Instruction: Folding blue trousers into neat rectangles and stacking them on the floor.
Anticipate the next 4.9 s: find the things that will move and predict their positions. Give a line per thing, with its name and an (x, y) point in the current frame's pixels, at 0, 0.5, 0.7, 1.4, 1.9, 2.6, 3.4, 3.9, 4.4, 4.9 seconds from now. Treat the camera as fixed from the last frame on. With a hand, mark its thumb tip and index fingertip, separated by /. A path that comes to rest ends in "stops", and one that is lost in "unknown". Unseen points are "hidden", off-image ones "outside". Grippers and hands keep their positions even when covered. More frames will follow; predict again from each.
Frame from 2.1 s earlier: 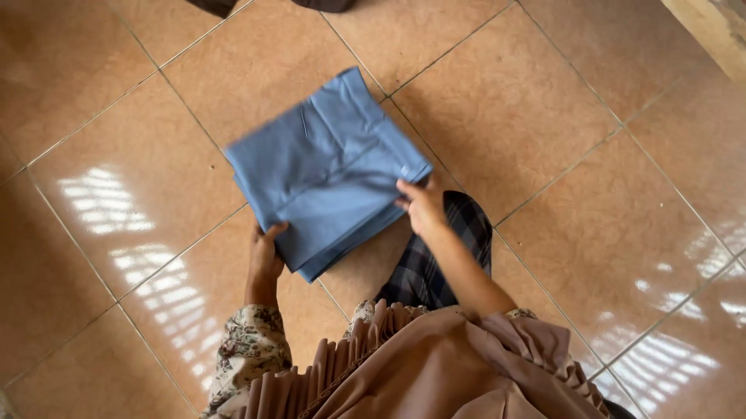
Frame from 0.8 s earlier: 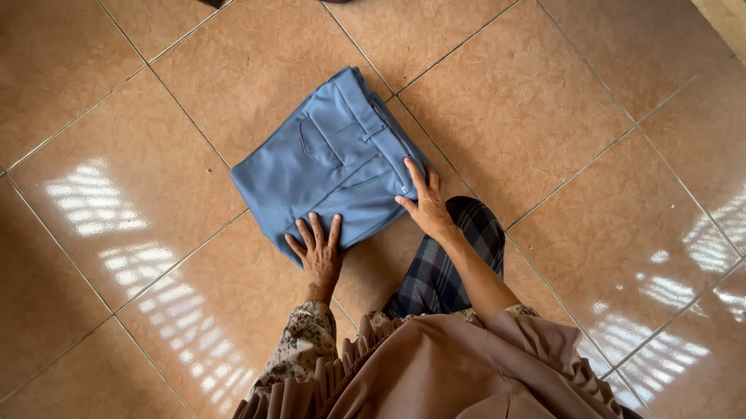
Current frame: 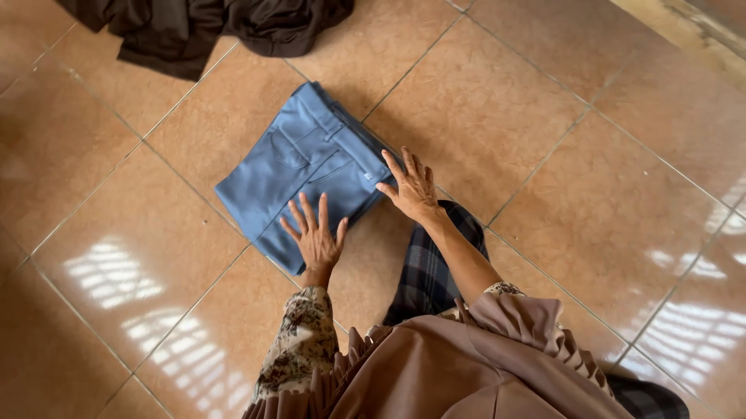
left hand: (346, 220)/(324, 194) (482, 205)/(480, 176) (530, 222)/(531, 194) (676, 351)/(689, 326) outside outside outside outside (704, 379)/(710, 365) outside
right hand: (379, 183)/(385, 150) (510, 205)/(534, 182) (549, 230)/(577, 209) (699, 365)/(735, 370) outside outside outside outside outside (731, 417)/outside

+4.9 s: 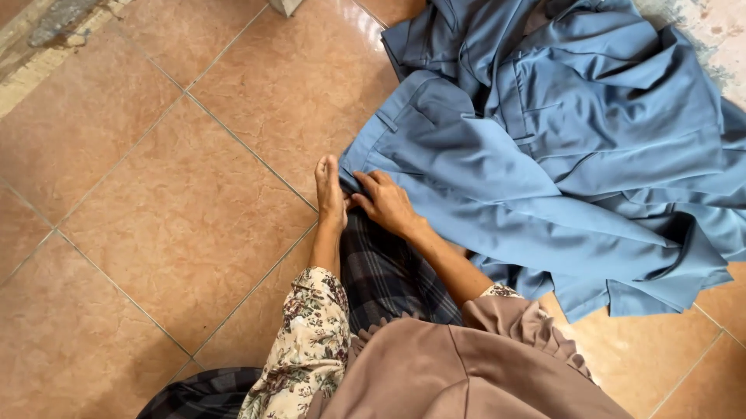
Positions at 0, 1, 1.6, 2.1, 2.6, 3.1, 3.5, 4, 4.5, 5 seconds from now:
blue trousers: (519, 204) (404, 152) (345, 180) (248, 230) (214, 279) (218, 267) (175, 316) (170, 321) (137, 334) (159, 341)
left hand: (330, 153)/(324, 154) (215, 174)/(202, 160) (153, 230)/(142, 222) (80, 372)/(62, 370) (120, 392)/(176, 392) (156, 337)/(183, 334) outside (159, 362)/(184, 371) (37, 413)/(69, 411) (117, 409)/outside
right hand: (356, 196)/(356, 173) (416, 168)/(400, 156) (370, 147)/(369, 144) (267, 281)/(255, 281) (205, 334)/(205, 331) (249, 305)/(243, 296) (268, 298)/(262, 298) (253, 303)/(253, 301) (291, 264)/(290, 266) (280, 261)/(270, 260)

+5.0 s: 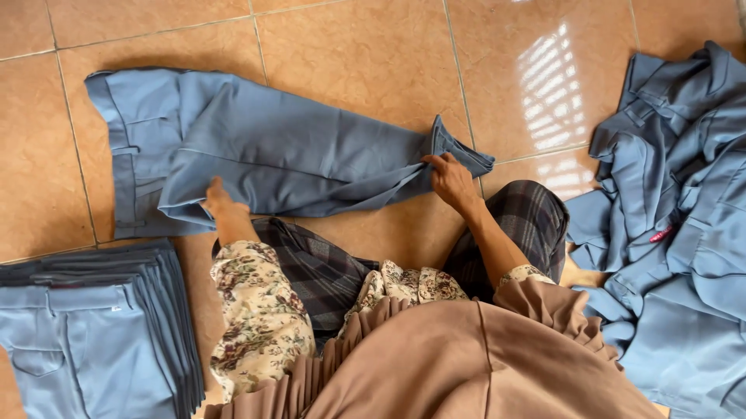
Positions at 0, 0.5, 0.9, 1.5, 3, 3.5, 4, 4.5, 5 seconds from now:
blue trousers: (280, 151) (272, 138) (292, 136) (295, 143) (292, 138) (287, 132) (284, 126) (281, 134) (293, 134)
left hand: (217, 176)/(212, 196) (175, 143)/(176, 153) (172, 184)/(177, 198) (306, 161)/(296, 143) (266, 78)/(258, 74) (264, 72)/(257, 57) (325, 187)/(324, 173) (321, 197)/(319, 189) (324, 195)/(321, 188)
right hand: (434, 169)/(424, 161) (439, 121)/(466, 104) (460, 156)/(482, 149) (469, 139)/(473, 136) (478, 153)/(480, 153) (473, 150)/(474, 152) (470, 149)/(473, 153) (465, 155)/(469, 157) (455, 154)/(474, 143)

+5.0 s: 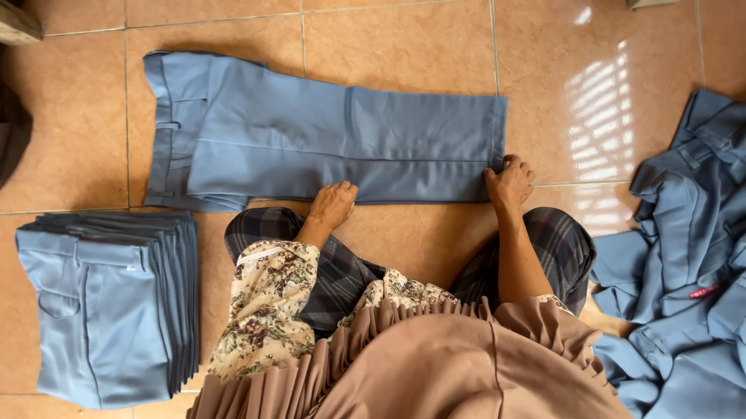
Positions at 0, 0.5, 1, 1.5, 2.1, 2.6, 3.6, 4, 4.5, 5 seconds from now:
blue trousers: (326, 142) (329, 143) (400, 152) (384, 150) (350, 146) (339, 141) (426, 137) (408, 146) (408, 146) (416, 150)
left hand: (351, 203)/(348, 196) (354, 180)/(334, 157) (467, 190)/(456, 165) (461, 156)/(460, 161) (351, 163)/(343, 156) (336, 171)/(336, 154) (431, 153)/(441, 156) (344, 167)/(335, 165) (347, 178)/(321, 165) (374, 179)/(352, 188)
right hand: (486, 170)/(506, 161) (485, 154)/(486, 138) (597, 167)/(589, 138) (510, 145)/(518, 113) (484, 156)/(493, 139) (470, 174)/(480, 176) (465, 143)/(472, 133) (410, 179)/(409, 171) (435, 195)/(443, 168) (436, 228)/(450, 180)

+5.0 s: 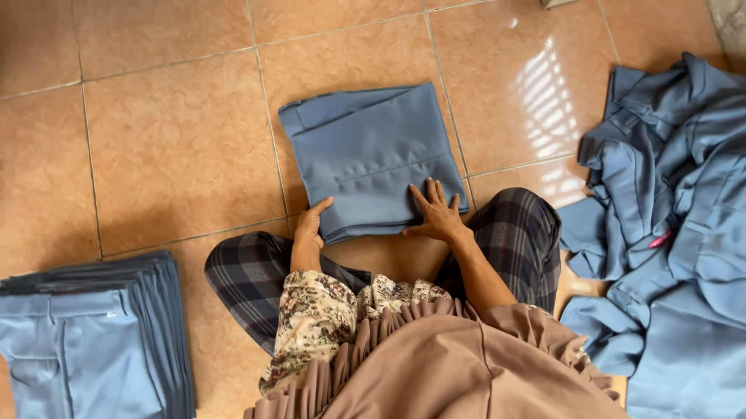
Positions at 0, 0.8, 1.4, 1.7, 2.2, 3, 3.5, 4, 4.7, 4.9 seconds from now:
blue trousers: (375, 161) (344, 149) (365, 141) (370, 149) (357, 147) (356, 154) (352, 153) (359, 146) (349, 161) (342, 159)
left hand: (336, 193)/(317, 204) (393, 137)/(371, 106) (333, 189)/(344, 189) (296, 205)/(274, 207) (276, 205)/(274, 197) (273, 201)/(271, 200) (272, 205)/(269, 205) (370, 228)/(375, 240) (349, 229)/(341, 233) (346, 226)/(335, 232)
right hand: (403, 234)/(411, 186) (400, 202)/(405, 192) (414, 198)/(429, 176) (425, 203)/(446, 171) (422, 221)/(430, 213) (424, 237)/(428, 231) (418, 188)/(422, 200) (424, 193)/(429, 192) (410, 176)/(419, 178) (418, 171)/(421, 174)

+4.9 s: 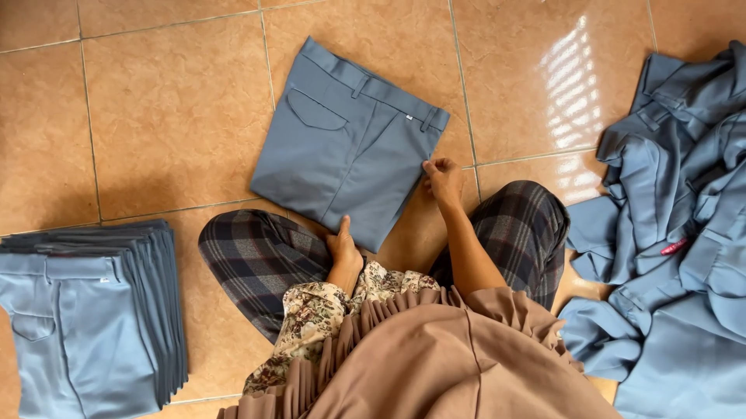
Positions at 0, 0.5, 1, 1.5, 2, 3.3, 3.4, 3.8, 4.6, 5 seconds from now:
blue trousers: (347, 147) (346, 156) (342, 183) outside (19, 398) outside outside outside hidden hidden
blue trousers: (713, 262) (713, 262) (713, 262) (713, 262) (713, 262) (713, 262) (713, 262) (713, 262) (713, 262) outside
left hand: (348, 215)/(336, 219) (355, 213)/(338, 213) (325, 209)/(307, 198) outside outside (161, 257)/(124, 252) (200, 235)/(168, 226) (354, 180)/(338, 160) (609, 335)/(628, 319) (592, 313)/(601, 297)
right hand: (426, 164)/(429, 167) (411, 169)/(414, 179) (440, 136)/(454, 147) (55, 203)/(58, 179) (124, 305)/(129, 265) (204, 237)/(188, 206) (245, 222)/(234, 189) (381, 195)/(397, 163) (664, 348)/(713, 334) (677, 355)/(680, 336)

